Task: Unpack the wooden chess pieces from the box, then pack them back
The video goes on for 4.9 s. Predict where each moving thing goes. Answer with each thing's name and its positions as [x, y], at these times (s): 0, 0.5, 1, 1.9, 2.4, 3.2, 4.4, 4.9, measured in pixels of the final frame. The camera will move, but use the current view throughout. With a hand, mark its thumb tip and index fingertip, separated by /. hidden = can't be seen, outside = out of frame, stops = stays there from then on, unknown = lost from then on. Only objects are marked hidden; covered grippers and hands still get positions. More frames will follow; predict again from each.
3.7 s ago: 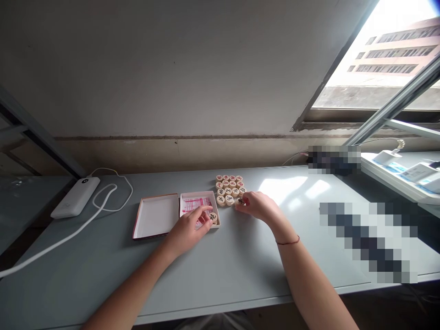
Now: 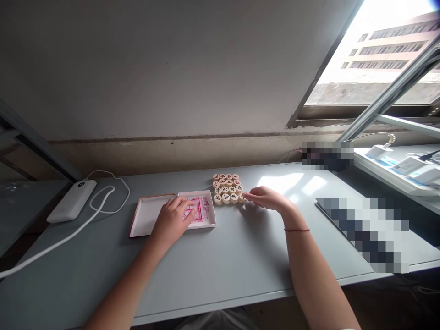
folded red-lined chessboard sheet: [197, 210] [197, 210] [193, 211] [237, 221] stops
left hand: [193, 209]/[194, 206] [177, 206]/[180, 199] [178, 208]/[183, 198] [178, 202]/[182, 194] [199, 252]/[195, 258] [197, 249]/[192, 254] [198, 248]/[193, 253] [199, 246]/[196, 253]
right hand: [243, 197]/[255, 205] [238, 198]/[242, 202] [199, 203]/[197, 201] [241, 214]/[241, 203] [207, 242]/[215, 247] [209, 246]/[214, 249] [208, 244]/[213, 249] [208, 242]/[215, 250]

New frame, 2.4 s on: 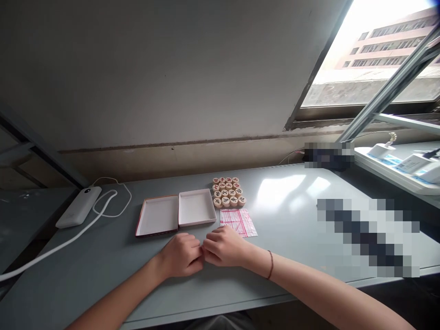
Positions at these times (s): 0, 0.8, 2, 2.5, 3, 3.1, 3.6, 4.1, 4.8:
white box tray: [197, 207] [197, 207] [197, 207] [197, 207] [197, 207] [197, 207] [195, 207] [196, 221] [203, 222]
folded red-lined chessboard sheet: [238, 222] [238, 222] [238, 222] [238, 222] [236, 224] [236, 225] [227, 217] [199, 223] [203, 233]
left hand: [200, 256]/[195, 262] [197, 253]/[193, 258] [199, 252]/[194, 257] [200, 250]/[196, 257] [198, 248]/[199, 253] [197, 245]/[197, 252] [188, 225]/[191, 223] [195, 243]/[195, 240] [181, 208]/[188, 208]
right hand: [207, 246]/[216, 251] [210, 250]/[215, 253] [209, 248]/[214, 253] [209, 246]/[215, 253] [241, 229]/[241, 222] [240, 231]/[241, 224] [234, 222]/[238, 226] [198, 228]/[200, 226] [203, 209]/[199, 203]

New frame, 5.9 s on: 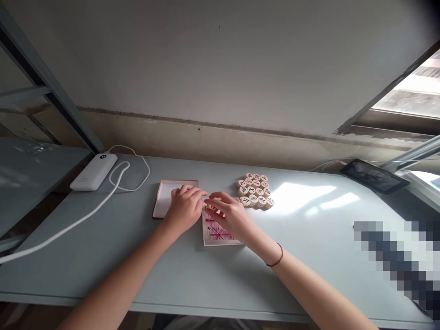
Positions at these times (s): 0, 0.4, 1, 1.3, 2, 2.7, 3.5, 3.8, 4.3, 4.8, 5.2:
pair of wooden chess pieces, red characters: [250, 176] [250, 176] [250, 177] [250, 178] [229, 201] [222, 206] [218, 205] stops
pair of wooden chess pieces, red characters: [257, 177] [257, 177] [257, 177] [257, 177] [257, 177] [257, 177] [257, 177] [257, 175] [238, 193] [230, 207] [230, 208]
left hand: [196, 198]/[207, 196] [197, 199]/[208, 196] [208, 204]/[209, 206] [213, 208]/[209, 207] [224, 207]/[232, 197] [213, 210]/[218, 197] [217, 208]/[220, 202] [220, 208]/[221, 195] [237, 202]/[241, 189] [227, 210]/[231, 211] [216, 207]/[219, 201]
right hand: [209, 209]/[203, 206] [212, 210]/[205, 207] [247, 172]/[246, 169] [248, 178]/[247, 178] [225, 206]/[224, 200] [225, 211]/[218, 204] [252, 177]/[250, 174] [252, 178]/[252, 175] [240, 194]/[236, 190] [241, 202]/[239, 197] [232, 212]/[225, 205]

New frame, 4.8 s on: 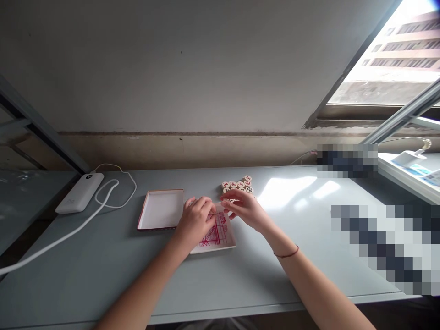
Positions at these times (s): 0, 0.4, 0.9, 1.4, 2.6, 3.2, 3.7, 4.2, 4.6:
pair of wooden chess pieces, red characters: [247, 179] [247, 179] [247, 179] [247, 179] [237, 189] [219, 210] stops
left hand: [212, 213]/[215, 214] [202, 212]/[205, 205] [200, 211]/[203, 209] [202, 216]/[205, 204] [219, 215]/[220, 217] [202, 214]/[204, 205] [199, 216]/[204, 208] [197, 215]/[203, 207] [199, 212]/[200, 200]
right hand: [221, 203]/[221, 199] [215, 214]/[209, 209] [215, 212]/[213, 212] [243, 174]/[246, 173] [233, 188]/[236, 189] [219, 214]/[214, 212] [221, 213]/[214, 210] [224, 196]/[222, 191] [222, 187]/[220, 187]

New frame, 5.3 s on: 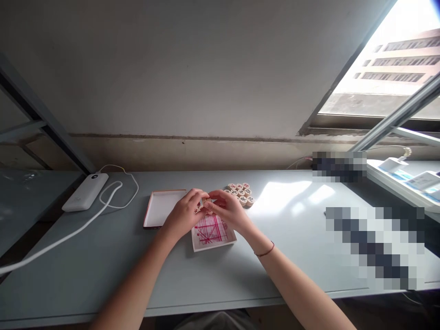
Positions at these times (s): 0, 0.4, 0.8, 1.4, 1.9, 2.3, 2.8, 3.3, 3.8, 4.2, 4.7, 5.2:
pair of wooden chess pieces, red characters: [206, 202] [214, 199] [212, 205] [200, 221] [199, 220] stops
wooden chess piece, red character: hidden hidden hidden hidden hidden hidden hidden hidden hidden [227, 179] [225, 179] [205, 220]
left hand: [206, 206]/[210, 200] [200, 217]/[199, 217] [198, 228]/[202, 228] [191, 208]/[193, 208] [192, 206]/[195, 207] [190, 205]/[198, 210] [192, 206]/[199, 209] [193, 207]/[199, 209] [193, 204]/[199, 205] [195, 206]/[199, 205] [192, 205]/[198, 204] [202, 217]/[209, 205]
right hand: [206, 204]/[206, 200] [211, 199]/[210, 196] [209, 205]/[209, 201] [202, 224]/[200, 223] [203, 225]/[201, 224] [204, 223]/[203, 223] [206, 221]/[203, 219] [231, 185]/[232, 183] [231, 187]/[231, 185] [233, 189]/[230, 185] [223, 182]/[221, 181] [211, 219]/[208, 221]

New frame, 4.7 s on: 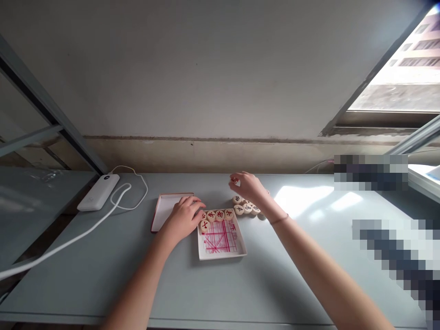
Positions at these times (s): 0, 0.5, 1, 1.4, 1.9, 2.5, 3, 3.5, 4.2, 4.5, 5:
wooden chess piece, red character: [234, 183] [212, 227] [212, 226] [212, 226] [212, 226] hidden hidden hidden hidden hidden hidden
wooden chess piece, red character: hidden hidden hidden [255, 193] [254, 191] [213, 225] stops
wooden chess piece, red character: hidden hidden hidden hidden hidden [256, 192] [256, 192] [256, 192] [257, 190] [252, 189] [225, 225]
left hand: [200, 210]/[206, 209] [210, 224]/[217, 211] [213, 229]/[219, 210] [214, 229]/[219, 210] [214, 230]/[219, 209] [208, 229]/[215, 210] [217, 229]/[218, 209] stops
right hand: [232, 186]/[230, 185] [219, 227]/[215, 229] [273, 198]/[257, 189] [264, 193]/[253, 186] [252, 195]/[245, 191] [216, 231]/[212, 230] [261, 191]/[251, 190] [271, 197]/[260, 190] [256, 193]/[253, 188] [251, 195]/[249, 186] [226, 228]/[220, 221]

